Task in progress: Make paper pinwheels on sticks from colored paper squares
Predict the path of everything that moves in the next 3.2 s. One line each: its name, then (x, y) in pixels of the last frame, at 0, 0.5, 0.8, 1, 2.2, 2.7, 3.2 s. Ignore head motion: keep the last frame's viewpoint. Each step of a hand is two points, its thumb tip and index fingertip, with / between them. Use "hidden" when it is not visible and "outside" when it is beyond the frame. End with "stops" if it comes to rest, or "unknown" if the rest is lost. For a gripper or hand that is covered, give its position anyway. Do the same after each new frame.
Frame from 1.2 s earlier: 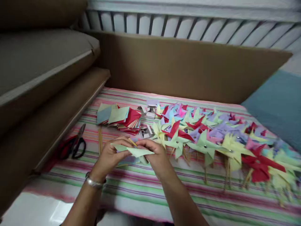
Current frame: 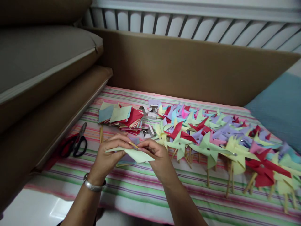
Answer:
light green paper pinwheel on a stick: (135, 154) (135, 154) (135, 154) (135, 154) (129, 149) (128, 147) (116, 135)
right hand: (137, 148)/(137, 147) (138, 147)/(137, 147) (138, 147)/(137, 147) (138, 147)/(137, 148) (134, 148)/(132, 142) (130, 149)/(129, 136) (130, 158)/(128, 153)

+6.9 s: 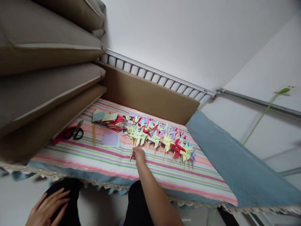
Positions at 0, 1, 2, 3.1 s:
light green paper pinwheel on a stick: (140, 135) (149, 143) (149, 143) (139, 137)
left hand: (67, 211)/(70, 200) (129, 151)/(129, 155) (135, 147)/(133, 150) (132, 148)/(129, 150)
right hand: (133, 147)/(134, 149) (143, 155)/(143, 157) (144, 155)/(143, 157) (134, 150)/(134, 153)

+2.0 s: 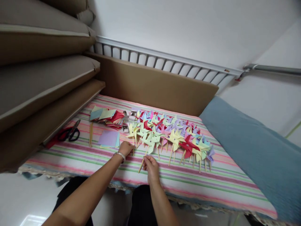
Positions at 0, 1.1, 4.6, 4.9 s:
light green paper pinwheel on a stick: (151, 142) (139, 135) stops
lavender paper square with diagonal cuts: (109, 138) (109, 138) (109, 137) (111, 132)
left hand: (136, 146)/(133, 150) (131, 148)/(129, 150) (12, 223)/(19, 215) (54, 222)/(63, 211)
right hand: (145, 156)/(144, 159) (133, 151)/(134, 154) (109, 144)/(109, 143) (114, 136)/(113, 137)

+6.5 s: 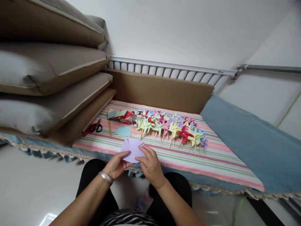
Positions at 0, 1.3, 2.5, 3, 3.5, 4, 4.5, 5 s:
lavender paper square with diagonal cuts: (133, 151) (133, 152) (138, 164) (140, 162) (137, 161) (133, 160) (133, 161) (137, 162)
left hand: (130, 152)/(133, 148) (134, 156)/(133, 152) (136, 166)/(138, 157) (137, 158)/(137, 151) (138, 162)/(137, 161) (132, 160)/(131, 161) (133, 161)/(130, 161) (137, 166)/(135, 166)
right hand: (141, 159)/(135, 158) (135, 156)/(136, 158) (138, 163)/(137, 152) (141, 160)/(143, 149) (138, 159)/(143, 149) (141, 160)/(145, 149) (142, 172)/(137, 171) (138, 168)/(138, 169)

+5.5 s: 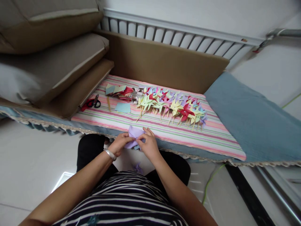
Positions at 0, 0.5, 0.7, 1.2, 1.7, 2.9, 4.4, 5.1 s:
lavender paper square with diagonal cuts: (135, 136) (136, 139) (138, 143) (142, 138) (137, 136) (136, 140) (138, 146) (142, 131)
left hand: (136, 138)/(136, 139) (135, 142)/(135, 141) (136, 145)/(137, 144) (135, 134)/(135, 132) (138, 135)/(137, 134) (138, 139)/(137, 138) (136, 145)/(135, 145) (138, 128)/(134, 116)
right hand: (138, 140)/(137, 140) (140, 139)/(141, 130) (138, 141)/(137, 131) (141, 135)/(142, 129) (137, 133)/(141, 126) (139, 139)/(138, 138) (141, 144)/(140, 142) (143, 130)/(145, 132)

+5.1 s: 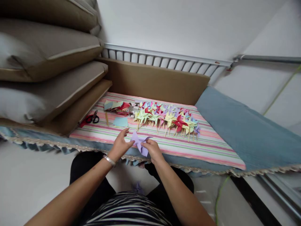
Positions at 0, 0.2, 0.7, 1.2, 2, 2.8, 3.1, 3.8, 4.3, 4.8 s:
lavender paper square with diagonal cuts: (140, 143) (138, 140) (136, 140) (134, 143) (130, 143) (130, 144) (134, 148) (137, 153) (136, 155) (134, 151)
left hand: (135, 141)/(131, 129) (136, 141)/(136, 143) (135, 142)/(134, 144) (135, 143)/(133, 146) (133, 142)/(132, 144) (132, 143)/(130, 145) (135, 147)/(132, 149) (135, 152)/(133, 148) (135, 157)/(134, 157) (133, 150)/(133, 150)
right hand: (141, 143)/(142, 144) (139, 141)/(140, 141) (137, 140)/(137, 141) (135, 142)/(138, 141) (134, 145)/(135, 143) (138, 152)/(139, 146) (136, 148)/(137, 149) (139, 152)/(140, 153) (139, 155)/(139, 156) (146, 144)/(145, 145)

